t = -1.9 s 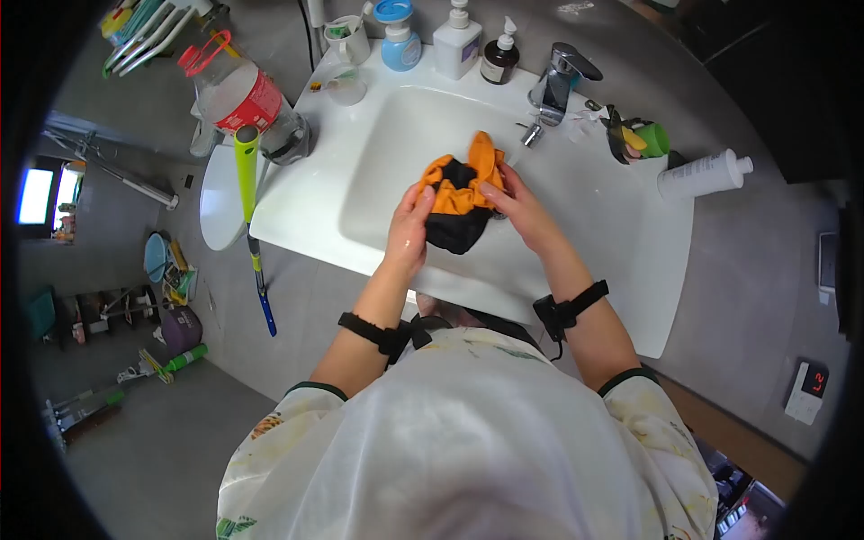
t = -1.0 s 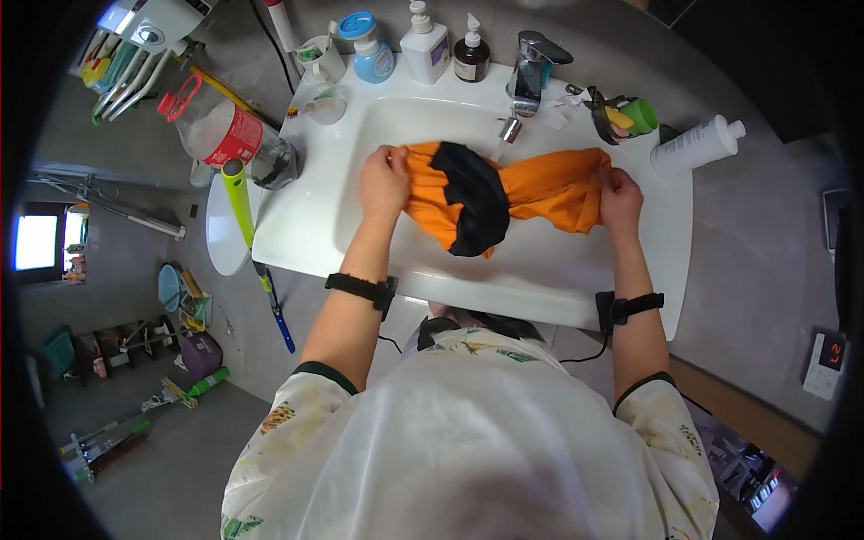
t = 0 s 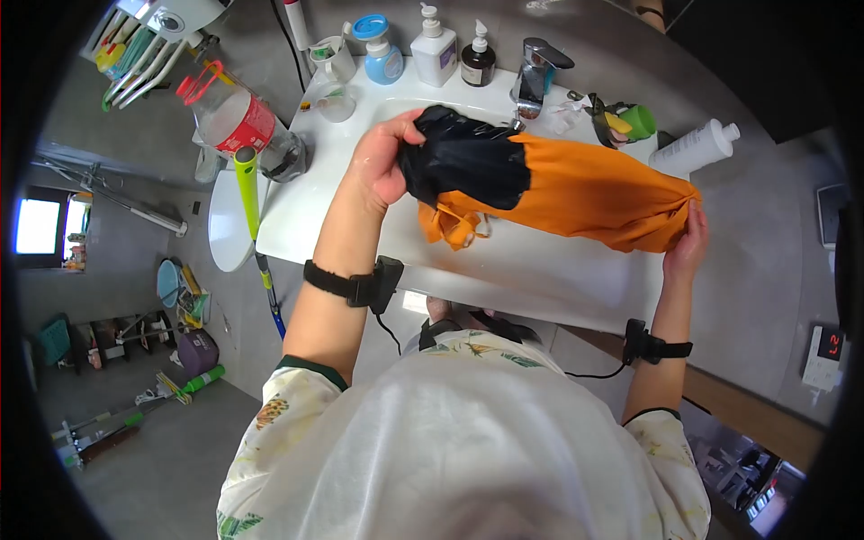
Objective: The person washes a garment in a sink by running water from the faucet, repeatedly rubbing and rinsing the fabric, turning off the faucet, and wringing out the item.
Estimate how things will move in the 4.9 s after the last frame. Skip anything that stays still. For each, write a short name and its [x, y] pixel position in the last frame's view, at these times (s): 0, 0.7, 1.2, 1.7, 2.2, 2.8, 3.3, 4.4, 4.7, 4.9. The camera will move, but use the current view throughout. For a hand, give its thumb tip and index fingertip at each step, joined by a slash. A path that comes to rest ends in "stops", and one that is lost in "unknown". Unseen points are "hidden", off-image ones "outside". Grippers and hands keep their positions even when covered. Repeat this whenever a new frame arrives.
orange and black garment: [540, 182] [525, 207] [510, 216] [523, 228] [546, 224] [507, 216] [503, 210] [503, 217] [501, 216] [494, 204]
left hand: [420, 138]/[442, 112] [448, 179]/[432, 164] [426, 174]/[428, 175] [450, 183]/[437, 173] [458, 185]/[454, 204] [470, 167]/[484, 175] [476, 157]/[493, 160] [479, 173]/[496, 175] [473, 174]/[490, 178] [469, 161]/[491, 163]
right hand: [692, 202]/[682, 191] [571, 201]/[584, 178] [560, 211]/[564, 191] [548, 216]/[562, 170] [495, 208]/[495, 191] [483, 166]/[484, 177] [501, 157]/[499, 171] [489, 160]/[492, 162] [478, 170]/[484, 162] [490, 160]/[494, 152]

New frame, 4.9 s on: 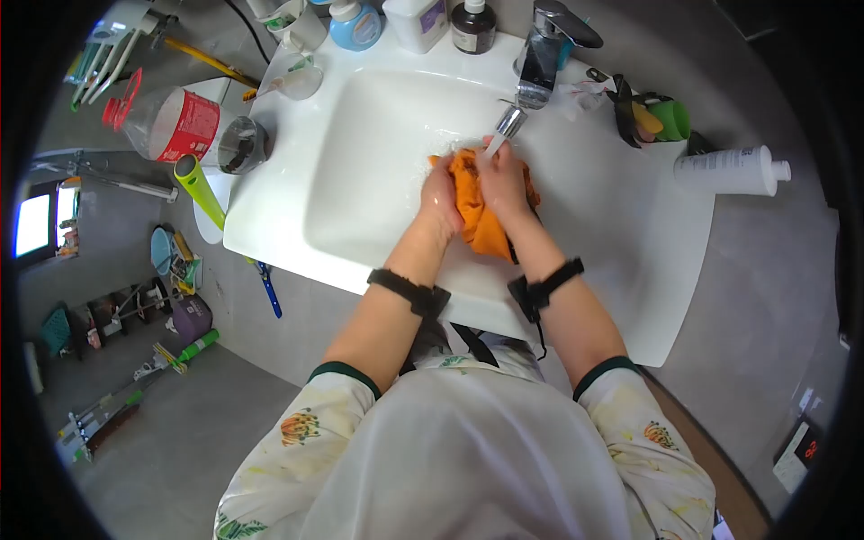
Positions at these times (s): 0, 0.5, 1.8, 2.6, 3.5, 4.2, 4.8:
orange and black garment: [481, 205] [492, 194] [491, 210] [486, 212] [483, 203] [481, 187] [485, 209]
left hand: [453, 151]/[481, 154] [429, 148]/[459, 142] [471, 168]/[495, 170] [464, 162]/[483, 160] [464, 206]/[448, 142] [425, 163]/[426, 137] [456, 168]/[477, 167]
right hand: [479, 151]/[487, 139] [449, 185]/[471, 150] [478, 148]/[483, 154] [478, 151]/[481, 155] [475, 185]/[482, 146] [541, 178]/[545, 143] [477, 163]/[486, 144]

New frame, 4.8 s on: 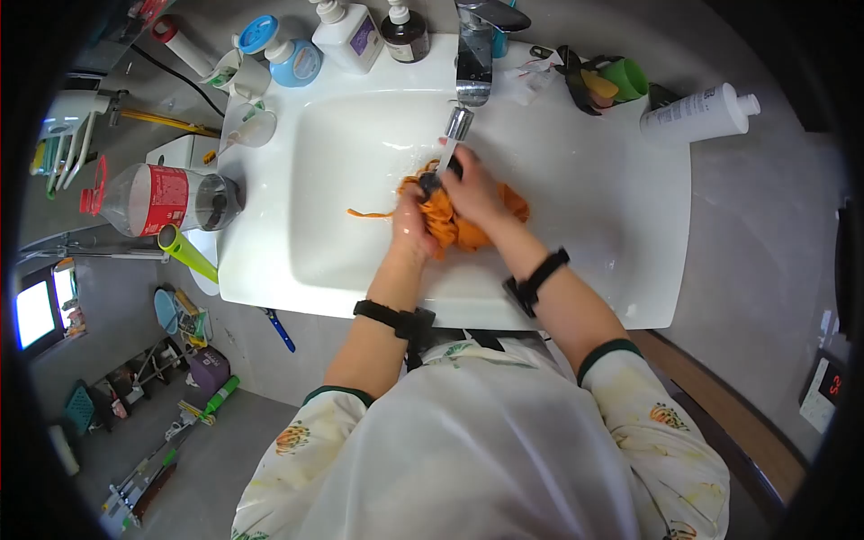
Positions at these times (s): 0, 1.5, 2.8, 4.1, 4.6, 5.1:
orange and black garment: [456, 213] [464, 201] [424, 221] [414, 185] [441, 221] [445, 212]
left hand: [419, 180]/[440, 174] [415, 170]/[436, 166] [387, 156]/[427, 167] [396, 154]/[419, 156] [421, 190]/[430, 189] [420, 219]/[413, 189]
right hand: [438, 171]/[443, 149] [419, 181]/[424, 166] [408, 206]/[416, 173] [428, 205]/[414, 177] [424, 166]/[435, 173] [452, 224]/[444, 197]

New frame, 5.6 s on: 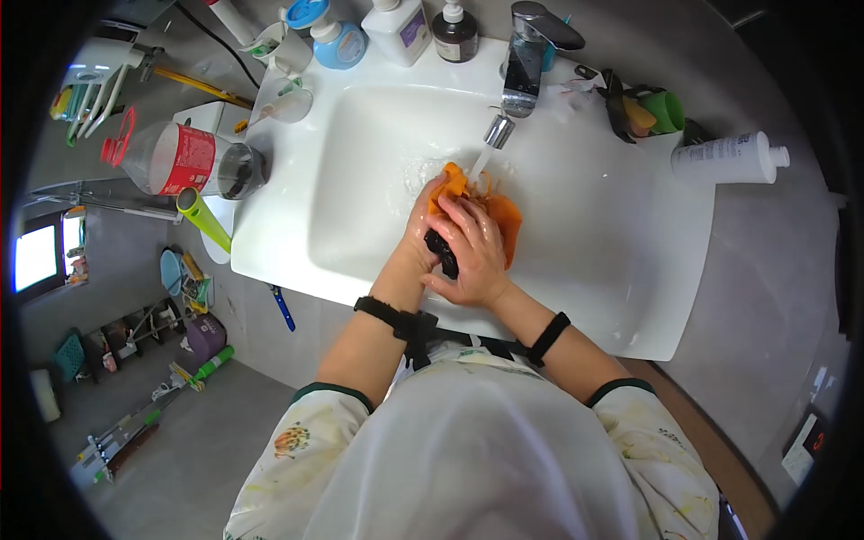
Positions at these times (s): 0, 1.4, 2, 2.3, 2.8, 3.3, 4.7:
orange and black garment: [470, 219] [471, 216] [465, 202] [440, 197] [469, 227] [471, 212] [488, 239]
left hand: [440, 170]/[467, 180] [443, 178]/[468, 187] [385, 183]/[381, 188] [420, 182]/[440, 190] [436, 207]/[445, 208] [472, 245]/[437, 190] [450, 203]/[468, 218]
right hand: [437, 255]/[437, 223] [441, 246]/[441, 225] [522, 163]/[542, 143] [439, 205]/[446, 189] [492, 168]/[494, 182] [487, 245]/[493, 195] [512, 159]/[514, 172]

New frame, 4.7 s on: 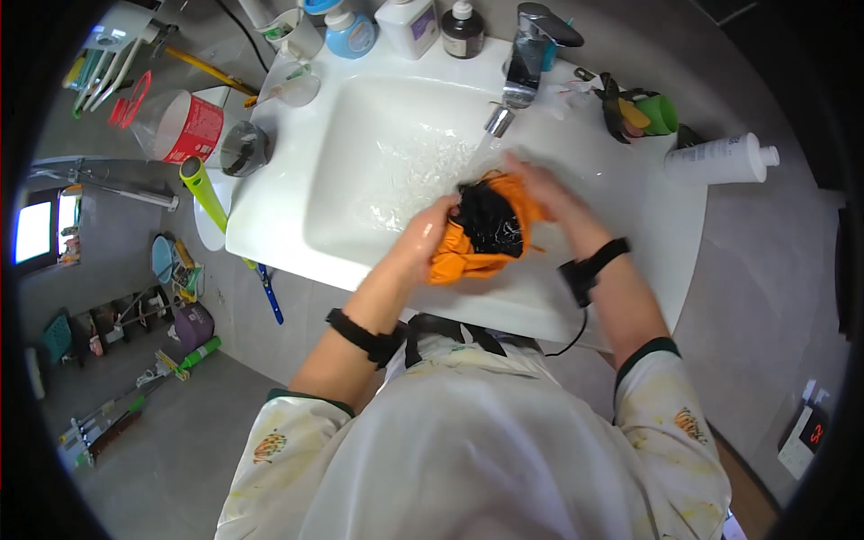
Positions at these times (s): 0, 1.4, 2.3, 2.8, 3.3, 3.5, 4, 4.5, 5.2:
orange and black garment: [483, 227] [456, 216] [436, 190] [449, 222] [475, 209] [466, 213] [447, 214] [451, 165] [406, 207]
left hand: [448, 187]/[465, 203] [452, 193]/[466, 186] [414, 141]/[461, 164] [444, 193]/[449, 193] [421, 217]/[398, 191] [410, 226]/[396, 187] [393, 216]/[394, 168] [312, 156]/[304, 118] [291, 219]/[304, 183]
right hand: [510, 151]/[510, 166] [450, 177]/[454, 179] [444, 202]/[431, 179] [437, 195]/[440, 196] [540, 105]/[566, 76] [526, 92]/[546, 61] [528, 146]/[550, 104] [611, 190]/[589, 129] [475, 183]/[480, 184]

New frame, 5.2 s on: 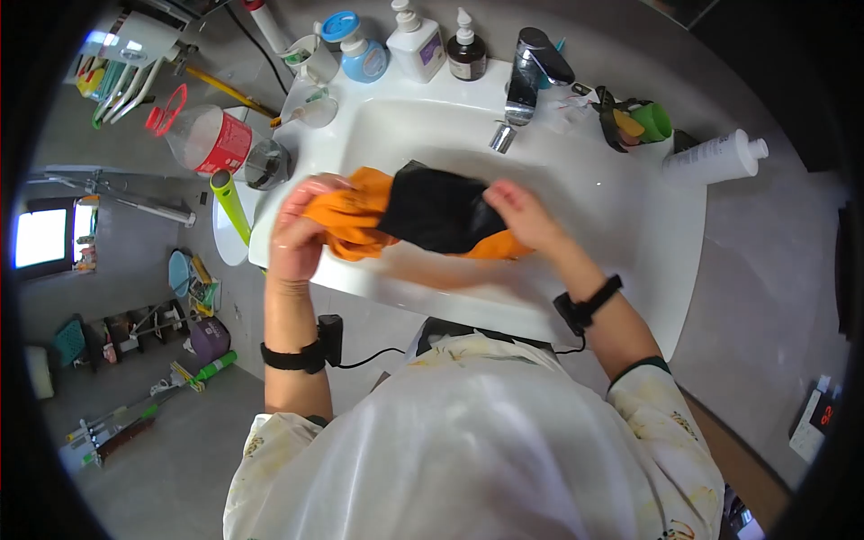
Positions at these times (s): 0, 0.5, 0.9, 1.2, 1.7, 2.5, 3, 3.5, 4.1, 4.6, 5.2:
orange and black garment: [421, 216] [481, 229] [488, 229] [478, 210] [478, 226] [493, 197] [483, 200] [486, 223] [467, 199] [452, 189] [446, 203]
left hand: [320, 224]/[332, 193] [410, 204]/[391, 174] [463, 224]/[455, 190] [445, 148]/[473, 165] [460, 186]/[481, 190] [475, 211]/[455, 195] [465, 182]/[485, 175] [468, 206]/[469, 186] [458, 215]/[431, 189] [416, 154]/[460, 166] [434, 185]/[443, 176]
right hand: [483, 195]/[487, 196] [504, 195]/[530, 152] [490, 223]/[476, 198] [478, 188]/[463, 169] [450, 205]/[457, 196] [506, 204]/[493, 178] [447, 247]/[444, 211] [483, 187]/[485, 191] [506, 211]/[502, 174] [477, 215]/[453, 194] [440, 197]/[444, 186]

